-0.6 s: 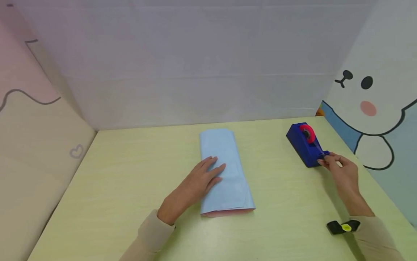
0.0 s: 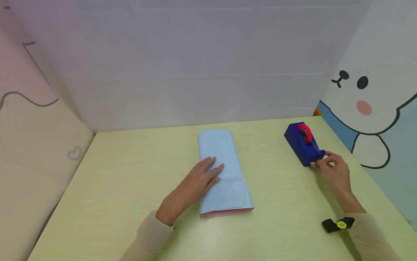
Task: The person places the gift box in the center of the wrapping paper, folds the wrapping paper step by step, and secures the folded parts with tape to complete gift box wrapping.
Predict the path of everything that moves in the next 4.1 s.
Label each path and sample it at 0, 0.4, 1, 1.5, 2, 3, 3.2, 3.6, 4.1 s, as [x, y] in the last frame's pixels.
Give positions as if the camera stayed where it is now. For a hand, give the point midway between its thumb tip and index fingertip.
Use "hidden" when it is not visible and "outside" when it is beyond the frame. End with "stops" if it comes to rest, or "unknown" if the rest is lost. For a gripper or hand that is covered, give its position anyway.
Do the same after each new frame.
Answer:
small strip of translucent pink tape: [322, 159] [316, 160] [304, 158] [288, 159] [271, 159] [241, 155] [237, 156] [231, 159] [231, 159]
right hand: [319, 163] [315, 161] [303, 159] [287, 159] [271, 160] [242, 159] [237, 159] [232, 162] [232, 162]

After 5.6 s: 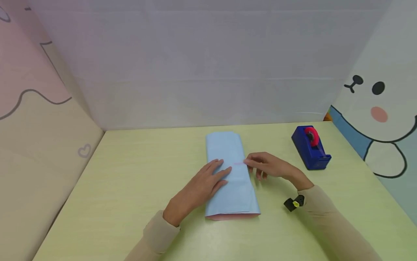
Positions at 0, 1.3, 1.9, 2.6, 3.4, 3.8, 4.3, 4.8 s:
left hand: [226, 177] [227, 177] [227, 177] [223, 178] [220, 179] [219, 179] [216, 177] [217, 176]
right hand: [246, 166] [240, 173] [237, 177] stops

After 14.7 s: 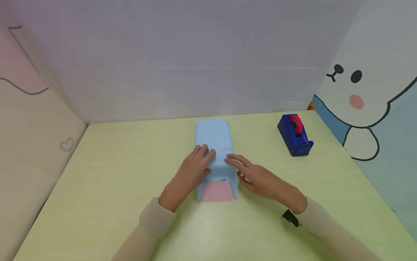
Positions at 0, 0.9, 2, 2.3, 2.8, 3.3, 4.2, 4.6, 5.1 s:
right hand: [232, 170] [225, 169] [224, 166] [225, 165] [223, 164] [223, 164] [223, 189] [219, 197] [214, 205]

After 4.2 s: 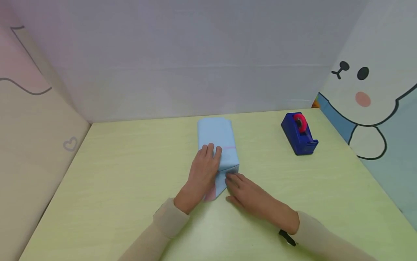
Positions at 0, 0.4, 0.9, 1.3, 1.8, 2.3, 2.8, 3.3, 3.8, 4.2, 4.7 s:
left hand: [215, 158] [216, 160] [216, 159] [215, 159] [213, 156] [213, 155] [213, 154] [214, 155] [210, 163] [200, 182] [207, 182]
right hand: [226, 189] [223, 197] [217, 205] [216, 204] [214, 205] [217, 211] [227, 174] [225, 164] stops

